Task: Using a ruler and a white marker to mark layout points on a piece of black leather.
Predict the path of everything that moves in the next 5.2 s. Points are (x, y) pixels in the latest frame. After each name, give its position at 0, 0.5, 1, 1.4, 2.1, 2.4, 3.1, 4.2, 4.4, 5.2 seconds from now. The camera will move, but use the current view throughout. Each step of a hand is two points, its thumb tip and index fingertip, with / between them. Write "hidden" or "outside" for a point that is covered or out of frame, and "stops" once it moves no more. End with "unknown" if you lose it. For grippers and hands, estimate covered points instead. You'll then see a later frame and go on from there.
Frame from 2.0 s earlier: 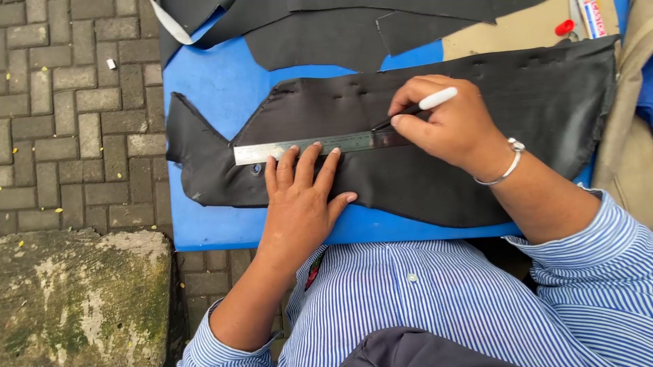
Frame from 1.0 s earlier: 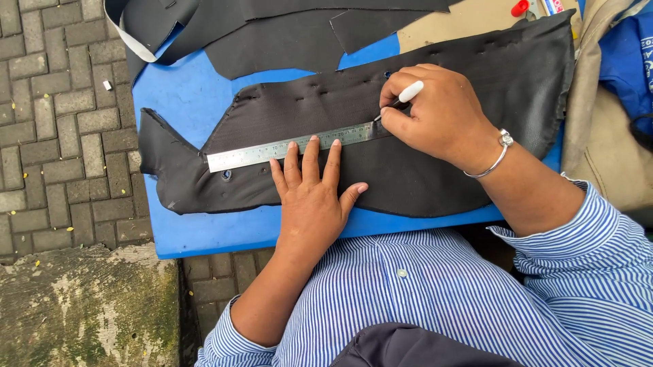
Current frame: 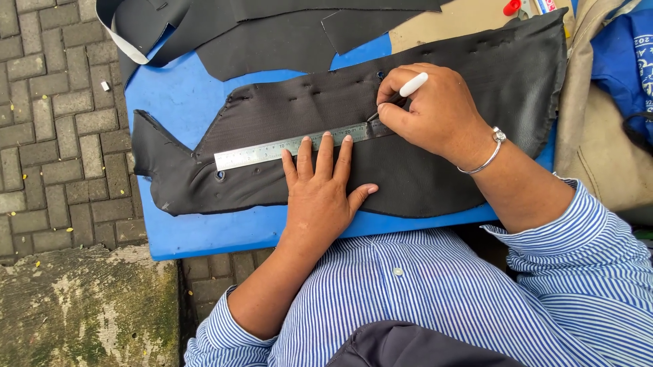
steel ruler: (316, 141) (320, 140) (334, 138) (363, 133) (357, 127) (356, 128) (361, 126) (367, 129) (380, 128) (371, 135)
black marker pen with white cap: (398, 97) (417, 94) (472, 76) (463, 85) (435, 99) (435, 98) (477, 78) (526, 107) (522, 105) (478, 100)
left hand: (376, 185)/(348, 139) (375, 185)/(348, 138) (375, 183)/(354, 137) (406, 175)/(386, 131) (402, 171)/(383, 126) (402, 170)/(383, 126) (400, 170)/(382, 126) (395, 173)/(388, 131) (395, 176)/(403, 135) (312, 151)/(323, 124)
right hand: (388, 104)/(386, 107) (405, 100)/(404, 103) (450, 79)/(445, 77) (440, 91)/(435, 91) (416, 102)/(416, 100) (417, 101)/(418, 101) (467, 83)/(460, 88) (507, 103)/(506, 103) (499, 97)/(500, 97) (470, 125)/(456, 105)

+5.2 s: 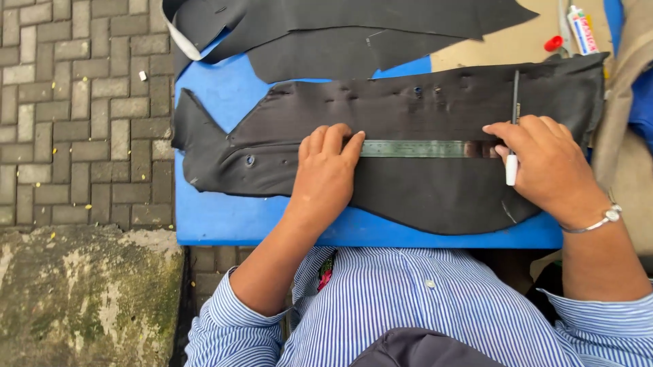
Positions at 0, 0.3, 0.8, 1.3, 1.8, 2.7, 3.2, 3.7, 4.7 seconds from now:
steel ruler: (404, 149) (403, 151) (403, 164) (396, 140) (383, 114) (382, 98) (381, 98) (379, 99) (379, 113)
black marker pen with white cap: (514, 127) (511, 129) (494, 162) (483, 130) (466, 107) (326, 56) (317, 65) (419, 60) (484, 86)
long curved black leather piece with holes: (393, 149) (393, 149) (391, 149) (387, 126) (379, 117) (374, 122) stops
left hand: (346, 157)/(360, 133) (341, 154)/(362, 132) (340, 167)/(349, 158) (330, 149)/(344, 138) (314, 118)/(329, 107) (355, 139)/(343, 101) (355, 142)/(344, 103) (353, 142)/(345, 103) (351, 150)/(342, 111)
right hand: (503, 151)/(491, 130) (501, 151)/(486, 134) (496, 162)/(470, 166) (485, 135)/(461, 137) (471, 111)/(448, 113) (318, 62)/(307, 63) (308, 72)/(301, 68) (404, 67)/(396, 65) (471, 88)/(454, 79)

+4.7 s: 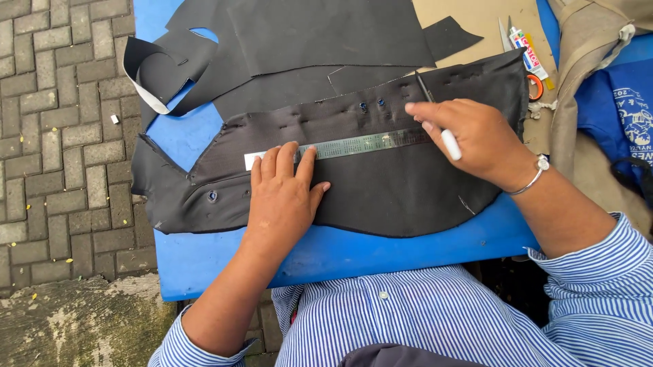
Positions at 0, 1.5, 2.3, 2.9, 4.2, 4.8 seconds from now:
steel ruler: (347, 147) (349, 144) (349, 147) (323, 115) (305, 125) (307, 124)
black marker pen with white cap: (438, 116) (438, 106) (434, 119) (396, 92) (232, 106) (326, 87)
left hand: (325, 185)/(311, 149) (399, 194)/(382, 147) (299, 172)/(308, 142) (256, 137)/(270, 122) (314, 165)/(284, 127) (312, 163)/(283, 126)
right hand: (427, 119)/(410, 112) (420, 100)/(413, 104) (428, 133)/(416, 121) (415, 100)/(385, 105) (230, 114)/(223, 115) (319, 94)/(313, 96)

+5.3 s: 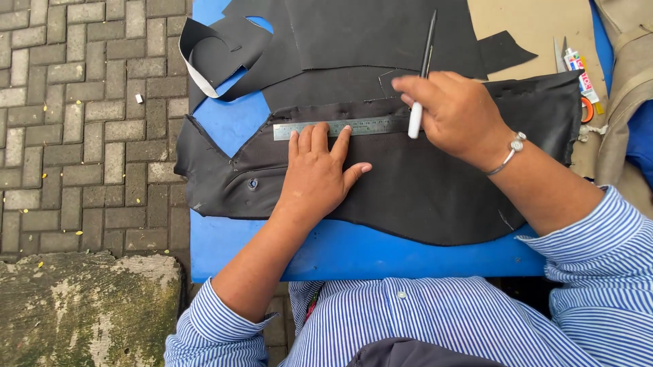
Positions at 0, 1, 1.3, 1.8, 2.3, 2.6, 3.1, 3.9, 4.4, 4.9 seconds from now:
steel ruler: (374, 125) (422, 114) (421, 113) (419, 113) (418, 114) (422, 113) (422, 115) (421, 113) (377, 123) (359, 130)
black marker pen with white cap: (423, 75) (483, 86) (432, 82) (397, 85) (479, 74) (519, 67) (508, 74) (540, 68) (466, 105) (441, 111)
left hand: (369, 165)/(346, 125) (408, 165)/(388, 119) (412, 166)/(389, 120) (413, 169)/(388, 119) (411, 168)/(389, 120) (412, 164)/(390, 119) (413, 160)/(400, 116) (413, 159)/(400, 116) (383, 185)/(368, 136) (371, 180)/(340, 130)
right hand: (409, 97)/(397, 85) (465, 112)/(461, 84) (423, 83)/(406, 80) (390, 84)/(377, 91) (471, 72)/(457, 81) (513, 59)/(496, 66) (489, 82)/(482, 84) (519, 78)/(510, 57) (473, 113)/(447, 119) (445, 114)/(421, 125)

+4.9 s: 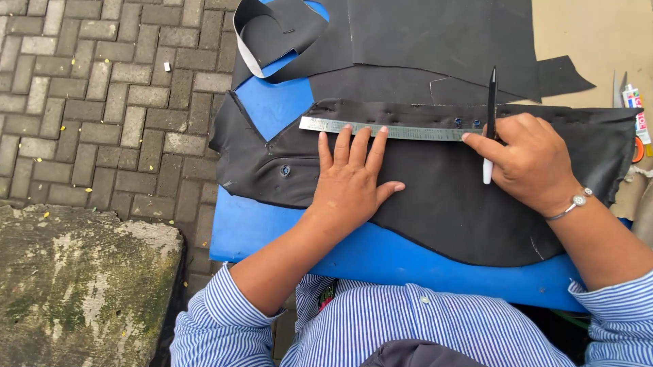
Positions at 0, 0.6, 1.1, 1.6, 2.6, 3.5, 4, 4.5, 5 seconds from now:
steel ruler: (401, 131) (406, 135) (403, 135) (404, 134) (410, 135) (459, 137) (460, 137) (465, 138) (472, 138)
black marker pen with white cap: (491, 125) (410, 102) (343, 101) (393, 100) (554, 112) (567, 116) (552, 119) (609, 115) (640, 111)
left hand: (405, 184)/(383, 128) (402, 184)/(384, 137) (401, 185)/(382, 142) (402, 184)/(382, 136) (404, 182)/(385, 136) (451, 191)/(433, 137) (455, 189)/(436, 137) (453, 188)/(437, 138) (459, 190)/(443, 138)
right hand: (494, 129)/(467, 136) (395, 105)/(384, 94) (335, 103)/(327, 96) (386, 105)/(373, 106) (542, 113)/(529, 112) (547, 117)/(541, 110) (537, 121)/(531, 119) (601, 115)/(589, 117) (624, 110)/(616, 109)

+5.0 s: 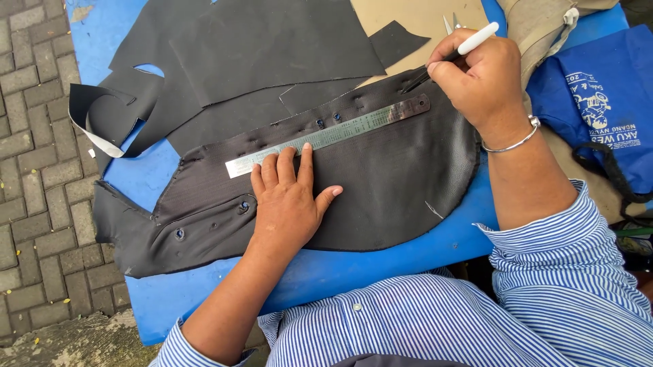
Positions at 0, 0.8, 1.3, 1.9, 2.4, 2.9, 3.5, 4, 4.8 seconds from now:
steel ruler: (331, 136) (345, 133) (335, 139) (261, 174) (260, 174) (255, 177) (260, 175) stops
black marker pen with white cap: (449, 58) (439, 67) (472, 41) (194, 162) (179, 177) (248, 150) (320, 128) (323, 128) (377, 110)
left hand: (340, 187)/(306, 146) (353, 183)/(318, 143) (345, 191)/(310, 149) (275, 224)/(243, 183) (274, 224)/(244, 184) (272, 220)/(239, 183) stops
right hand: (436, 62)/(431, 63) (436, 71)/(428, 76) (452, 49)/(451, 48) (186, 169)/(178, 160) (177, 182)/(168, 179) (245, 153)/(240, 156) (316, 131)/(309, 134) (319, 130)/(313, 134) (371, 110)/(363, 114)

